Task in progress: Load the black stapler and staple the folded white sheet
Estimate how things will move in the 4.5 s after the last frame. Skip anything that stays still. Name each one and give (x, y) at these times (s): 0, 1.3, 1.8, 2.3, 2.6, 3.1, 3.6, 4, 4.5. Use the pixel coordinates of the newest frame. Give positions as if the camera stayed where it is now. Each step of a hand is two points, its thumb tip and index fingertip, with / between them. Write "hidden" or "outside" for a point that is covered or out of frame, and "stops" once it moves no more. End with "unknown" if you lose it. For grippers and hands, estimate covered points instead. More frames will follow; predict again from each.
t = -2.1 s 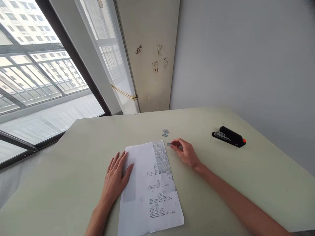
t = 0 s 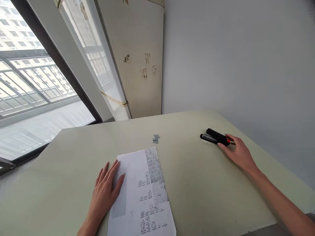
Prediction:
black stapler: (216, 138) (195, 168) (195, 169) (196, 174) (194, 178) (197, 185) (197, 185) (196, 185) (193, 186)
folded white sheet: (139, 193) (139, 193) (141, 200) (141, 207) (147, 206) (155, 202) (157, 203) stops
left hand: (122, 177)/(119, 162) (138, 191)/(138, 171) outside/(160, 208) outside/(166, 226) outside/(174, 226) outside/(184, 224) outside/(187, 228) outside/(189, 231) (178, 225)/(183, 198)
right hand: (220, 143)/(225, 135) (199, 171)/(196, 163) (199, 171)/(196, 163) (200, 177)/(196, 168) (199, 181)/(196, 173) (201, 186)/(196, 179) (200, 188)/(196, 179) (199, 187)/(195, 179) (199, 177)/(193, 171)

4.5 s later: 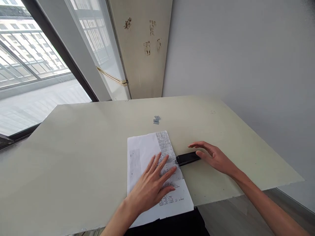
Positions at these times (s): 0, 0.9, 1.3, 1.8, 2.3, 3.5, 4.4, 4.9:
black stapler: (190, 158) (188, 157) (209, 136) (224, 136) (219, 130) (163, 143) (159, 151) (164, 146)
folded white sheet: (156, 173) (148, 172) (164, 165) (176, 157) (216, 146) stops
left hand: (173, 188)/(179, 168) (162, 180)/(169, 165) (179, 175)/(186, 161) (174, 170)/(180, 148) (204, 145)/(207, 136) (135, 132)/(140, 132) (137, 139)/(144, 137) (125, 142)/(138, 140)
right hand: (195, 152)/(189, 147) (187, 159)/(185, 154) (208, 137)/(208, 134) (224, 135)/(223, 132) (220, 130)/(219, 128) (173, 132)/(167, 130) (165, 156)/(151, 158) (172, 152)/(164, 147)

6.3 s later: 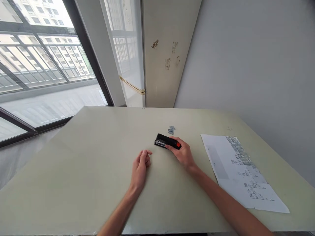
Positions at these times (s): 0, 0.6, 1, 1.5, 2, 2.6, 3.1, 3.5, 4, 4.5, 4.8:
black stapler: (167, 142) (159, 132) (159, 132) (159, 132) (159, 132) (159, 132) (159, 132) (159, 132) (159, 132) (166, 146) (175, 157)
strip of staples: hidden (154, 155) (198, 149) (257, 149) (248, 148) stops
left hand: (147, 150)/(151, 155) (146, 146)/(157, 143) (168, 146)/(177, 148) (146, 136)/(142, 147) (151, 142)/(139, 151) (150, 145)/(139, 151) (150, 144)/(139, 150) (151, 145)/(140, 151) (149, 146)/(139, 151) (150, 148)/(143, 154) (167, 162)/(165, 157)
right hand: (166, 144)/(168, 139) (158, 156)/(157, 151) (200, 151)/(196, 149) (249, 146)/(247, 145) (221, 158)/(217, 154) (203, 161)/(198, 162) (202, 156)/(198, 159) (204, 158)/(201, 161) (173, 142)/(171, 135) (171, 148)/(169, 143) (181, 159)/(177, 153)

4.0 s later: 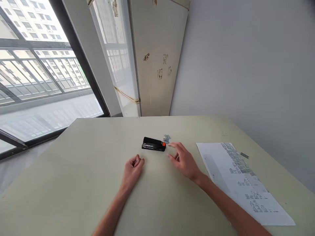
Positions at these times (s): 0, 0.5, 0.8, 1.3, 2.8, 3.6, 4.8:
black stapler: (154, 144) (162, 159) (172, 170) (172, 169) (188, 173) stops
strip of staples: (166, 142) (166, 142) (166, 142) (166, 142) (166, 142) (163, 146) (167, 175)
left hand: (144, 160)/(134, 166) (145, 163)/(138, 170) (163, 178)/(161, 172) (162, 174)/(159, 174) (164, 179)/(164, 171) (167, 147)/(167, 146) (168, 174)/(170, 172)
right hand: (169, 154)/(167, 147) (167, 161)/(165, 156) (178, 173)/(174, 166) (184, 163)/(177, 163) (196, 177)/(193, 171) (193, 179)/(192, 173) (194, 178)/(192, 173)

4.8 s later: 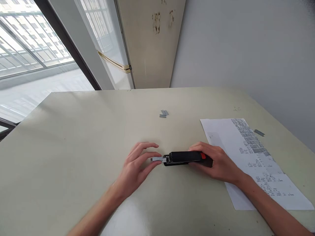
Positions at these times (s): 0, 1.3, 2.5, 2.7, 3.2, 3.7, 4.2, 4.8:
black stapler: (185, 158) (185, 158) (179, 163) (179, 161) (179, 162) (179, 160) (169, 142) (153, 121)
folded white sheet: (249, 161) (249, 161) (249, 161) (249, 161) (244, 159) (241, 159) (242, 158) (235, 160)
left hand: (157, 159)/(161, 157) (155, 167)/(158, 161) (172, 177)/(165, 164) (172, 170)/(167, 163) (181, 168)/(176, 162) (178, 164)/(174, 156) (174, 144)/(166, 138) (158, 123)/(149, 118)
right hand: (192, 162)/(189, 156) (192, 162)/(188, 155) (188, 167)/(184, 158) (202, 175)/(193, 152) (249, 179)/(244, 159) (238, 176)/(231, 159) (238, 174)/(232, 157) (231, 178)/(224, 161)

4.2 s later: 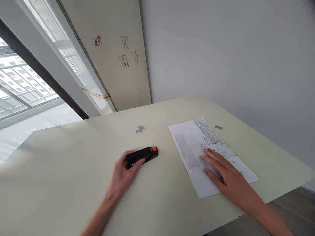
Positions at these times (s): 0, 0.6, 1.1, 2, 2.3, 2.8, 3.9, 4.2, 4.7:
black stapler: (142, 156) (128, 140) (121, 147) (164, 152) (167, 145) (167, 152) stops
folded white sheet: (207, 155) (202, 159) (164, 192) (142, 186) (125, 199) (119, 196) stops
left hand: (144, 157)/(140, 153) (131, 141)/(126, 138) (122, 148)/(120, 146) (147, 187)/(146, 160) (127, 194)/(130, 173) (125, 191)/(125, 168) (157, 155)/(155, 154) (156, 154)/(155, 154) (148, 156)/(146, 155)
right hand: (206, 171)/(200, 157) (200, 177)/(194, 162) (188, 192)/(180, 177) (163, 157)/(165, 150) (167, 150)/(168, 144) (168, 155)/(168, 150) (175, 138)/(169, 142) (176, 139)/(169, 143) (174, 137)/(169, 140)

